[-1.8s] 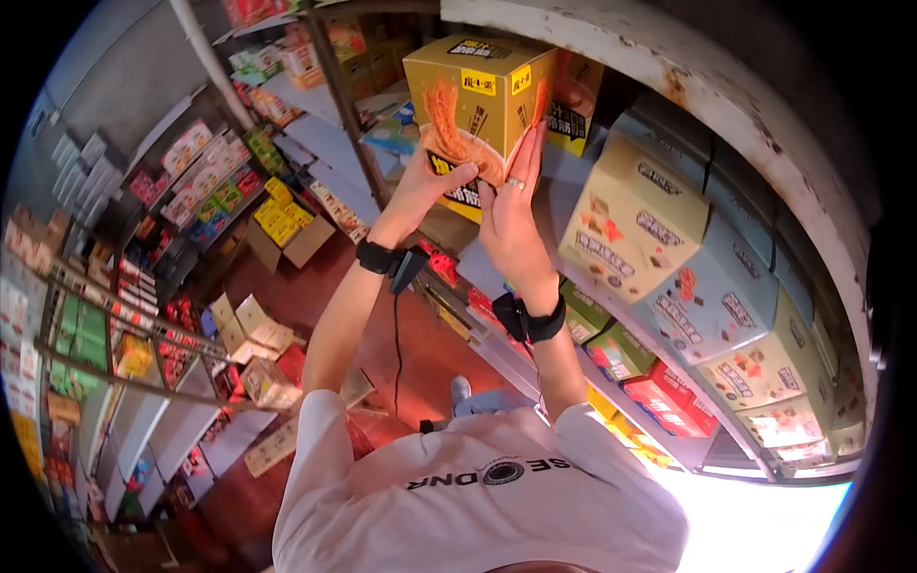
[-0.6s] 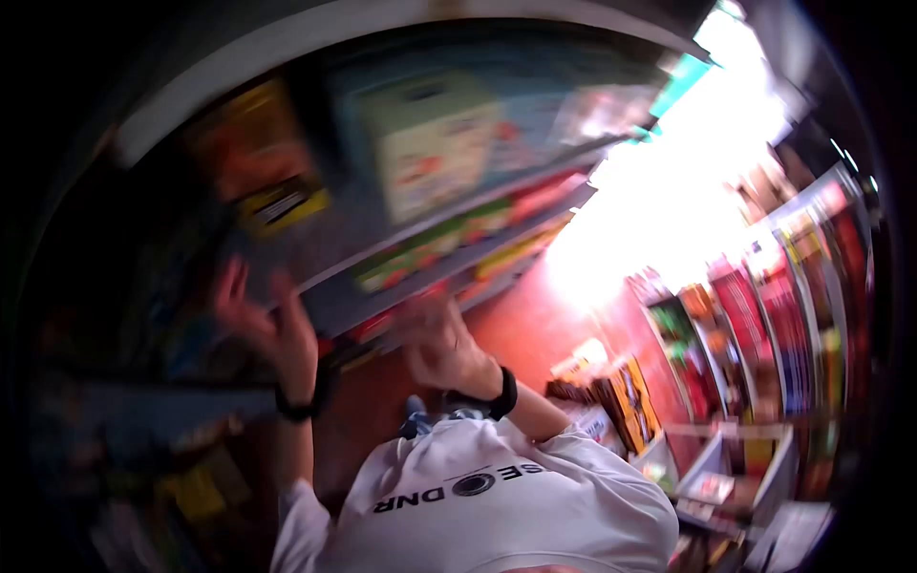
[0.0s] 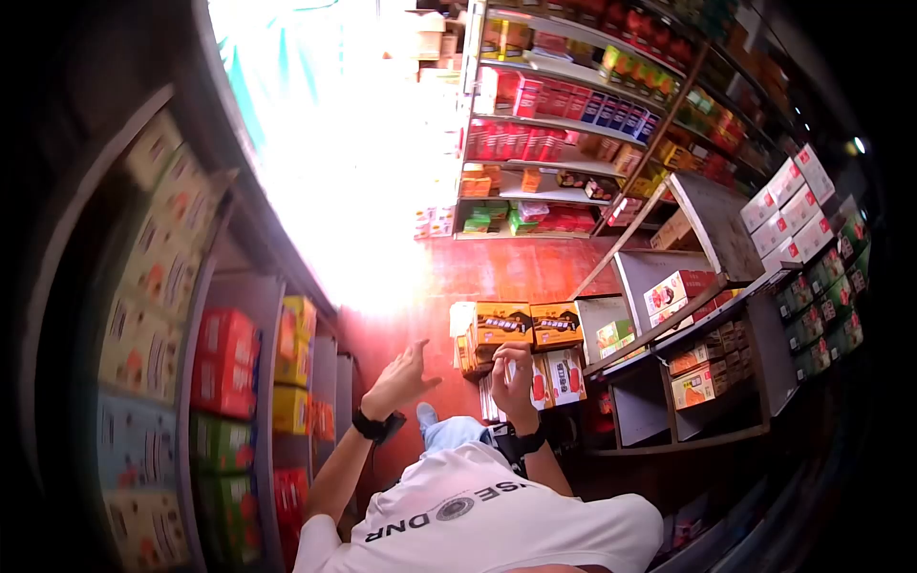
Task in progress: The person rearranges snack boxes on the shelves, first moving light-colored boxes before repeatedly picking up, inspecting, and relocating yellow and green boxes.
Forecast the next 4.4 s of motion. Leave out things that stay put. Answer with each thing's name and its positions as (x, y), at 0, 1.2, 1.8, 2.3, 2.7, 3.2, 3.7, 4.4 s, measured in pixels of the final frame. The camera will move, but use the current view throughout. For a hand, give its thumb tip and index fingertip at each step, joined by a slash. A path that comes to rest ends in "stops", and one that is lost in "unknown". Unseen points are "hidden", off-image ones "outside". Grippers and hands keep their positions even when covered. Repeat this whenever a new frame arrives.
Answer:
yellow snack box: hidden (513, 41) (513, 41) (514, 42) (524, 38) (480, 49) (388, 134) (250, 404)
left hand: (439, 378)/(424, 340) (513, 105)/(512, 96) (516, 53)/(501, 43) (522, 50)/(501, 39) (533, 52)/(512, 41) (503, 67)/(475, 54) (427, 143)/(414, 154) (306, 377)/(307, 418)
right hand: (500, 357)/(499, 353) (505, 122)/(509, 116) (532, 42)/(538, 37) (523, 51)/(518, 45) (540, 59)/(533, 46) (512, 76)/(500, 66) (445, 132)/(395, 137) (318, 324)/(226, 348)

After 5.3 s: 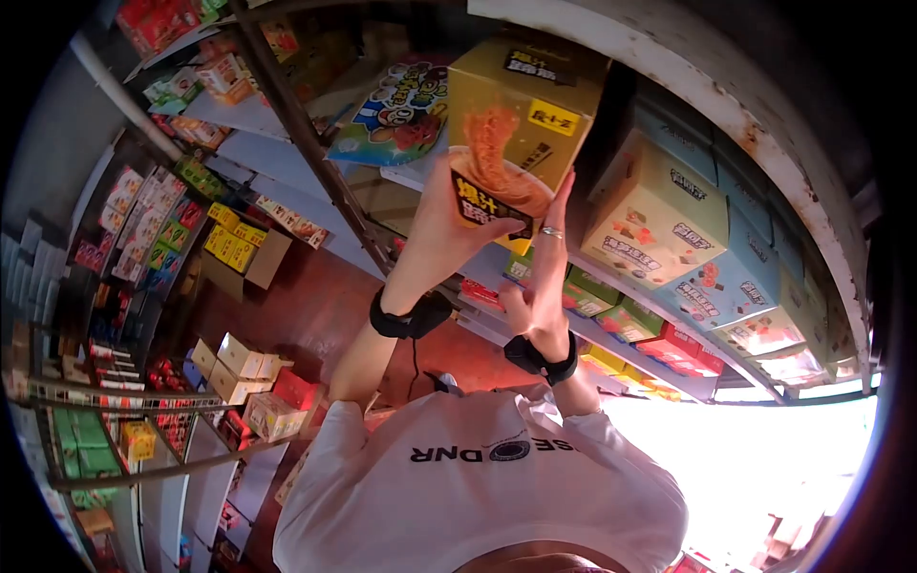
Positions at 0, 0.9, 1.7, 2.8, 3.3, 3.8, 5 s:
yellow snack box: (519, 132) (528, 141) (545, 151) hidden hidden hidden hidden
left hand: (515, 226)/(480, 162) (505, 95)/(527, 100) (548, 108)/(538, 93) (630, 431)/(624, 416) outside unknown
right hand: (512, 286)/(571, 170) (520, 203)/(581, 164) (553, 218)/(609, 188) (674, 508)/(688, 511) outside outside unknown

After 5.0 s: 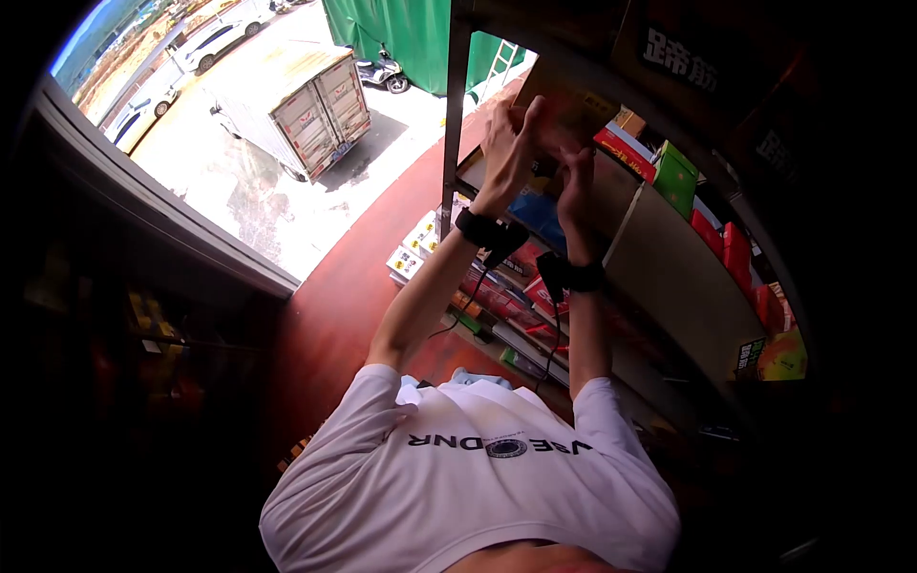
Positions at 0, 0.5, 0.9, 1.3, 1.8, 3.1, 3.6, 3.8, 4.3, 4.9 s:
yellow snack box: (559, 126) (478, 219) (153, 285) (93, 399) (79, 463) hidden (40, 437) (41, 429) (45, 424) hidden
left hand: (538, 104)/(524, 110) (439, 307)/(419, 214) (175, 344)/(128, 328) (117, 410)/(110, 420) (94, 466)/(90, 477) unknown
right hand: (556, 154)/(561, 137) (476, 351)/(518, 272) (199, 344)/(191, 291) (119, 402)/(102, 395) (101, 450)/(84, 453) unknown

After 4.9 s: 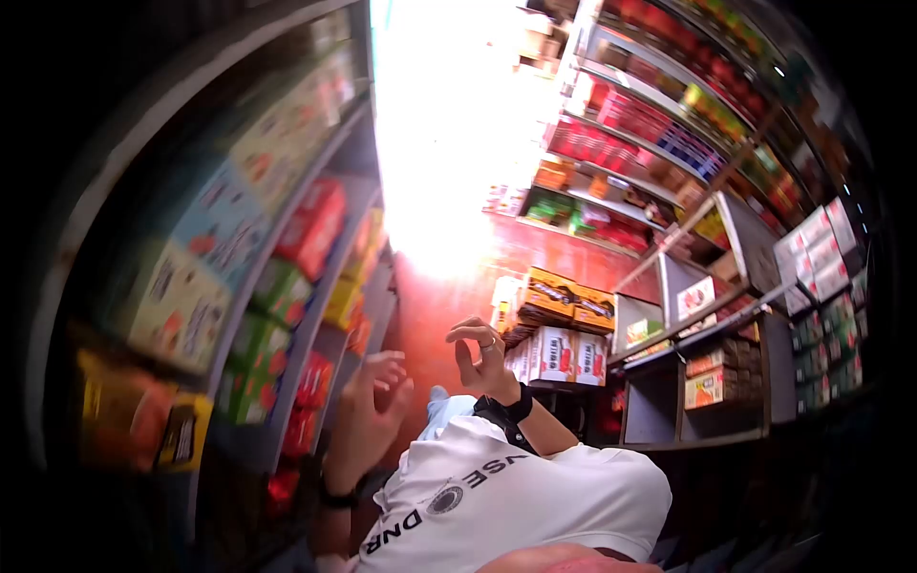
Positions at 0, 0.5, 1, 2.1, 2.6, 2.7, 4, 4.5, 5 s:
green snack box: hidden (695, 103) (695, 103) (695, 103) (695, 103) (698, 101) (689, 105) (682, 115) (594, 102)
left hand: (408, 386)/(399, 361) (626, 191)/(642, 163) (587, 32)/(595, 26) (687, 129)/(691, 130) (700, 108)/(694, 95) (701, 107)/(692, 92) (696, 105)/(685, 96) (682, 106)/(674, 103) (603, 109)/(590, 109)
right hand: (461, 343)/(452, 336) (599, 273)/(606, 267) (564, 180)/(574, 176) (663, 144)/(669, 143) (706, 144)/(709, 140) (708, 144)/(710, 141) (703, 114)/(705, 110) (695, 129)/(688, 122) (630, 109)/(613, 99)

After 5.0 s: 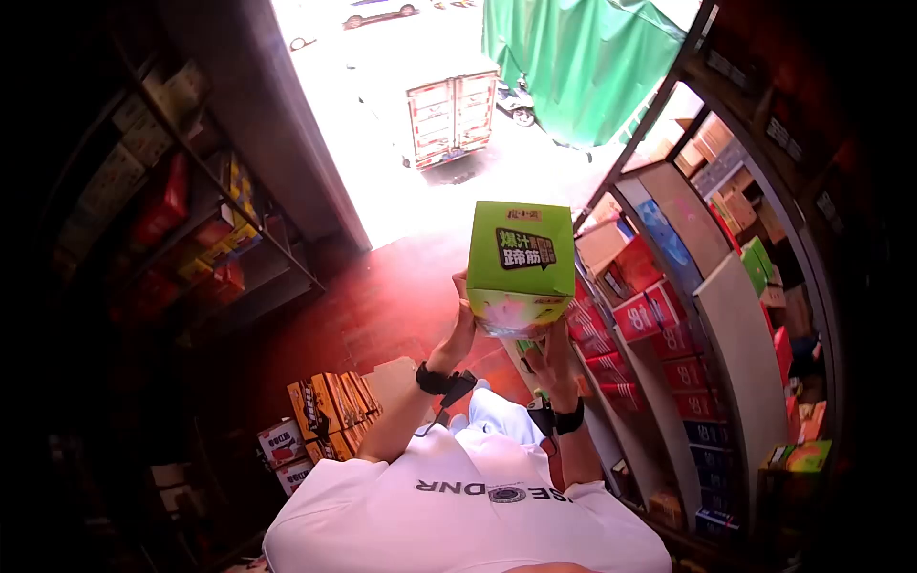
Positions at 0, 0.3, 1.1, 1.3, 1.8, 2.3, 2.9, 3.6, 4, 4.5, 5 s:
green snack box: (520, 268) (335, 226) (105, 289) (73, 302) (34, 301) (43, 265) (61, 244) (56, 252) hidden hidden hidden
left hand: (452, 298)/(480, 276) (333, 261)/(305, 247) (123, 290)/(114, 295) (87, 301)/(81, 306) (45, 304)/(39, 309) (43, 272)/(42, 269) (58, 261)/(54, 254) (56, 257)/(62, 250) (42, 283)/(41, 279) (170, 324)/(176, 313) (318, 326)/(343, 316)
right hand: (526, 353)/(553, 295) (370, 280)/(359, 235) (122, 285)/(110, 265) (92, 298)/(81, 281) (49, 301)/(43, 284) (49, 268)/(49, 263) (58, 255)/(59, 245) (68, 305)/(61, 294) (86, 314)/(77, 302) (139, 350)/(136, 343) (259, 323)/(264, 316)

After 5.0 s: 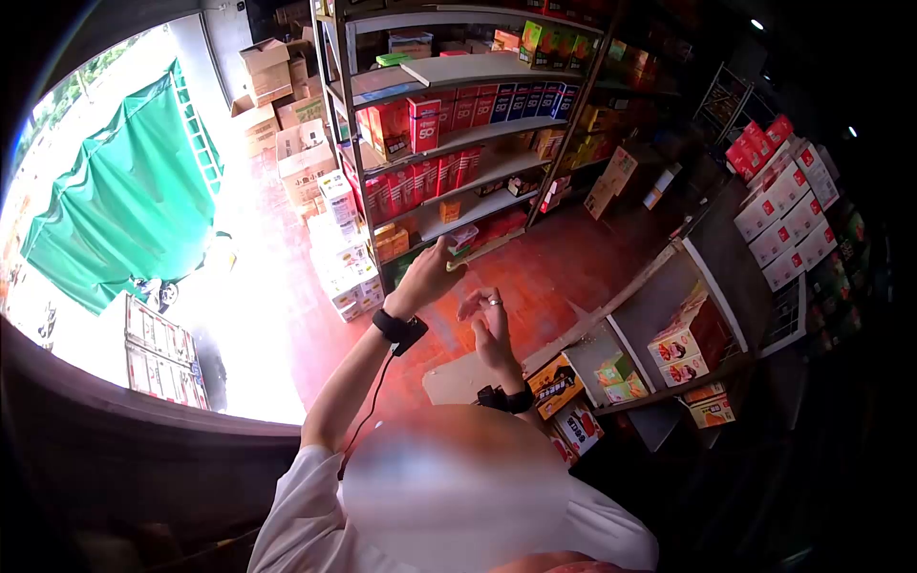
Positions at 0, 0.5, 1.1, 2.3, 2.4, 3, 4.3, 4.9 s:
green snack box: (536, 43) (536, 43) (537, 40) (529, 56) (523, 68) (450, 173) hidden hidden
left hand: (463, 270)/(451, 249) (530, 138)/(518, 120) (549, 58)/(518, 40) (549, 66)/(522, 41) (546, 77)/(516, 54) (476, 172)/(445, 194) unknown
right hand: (475, 321)/(471, 301) (525, 160)/(526, 146) (558, 77)/(559, 70) (537, 77)/(519, 69) (530, 89)/(509, 84) (464, 180)/(408, 171) unknown

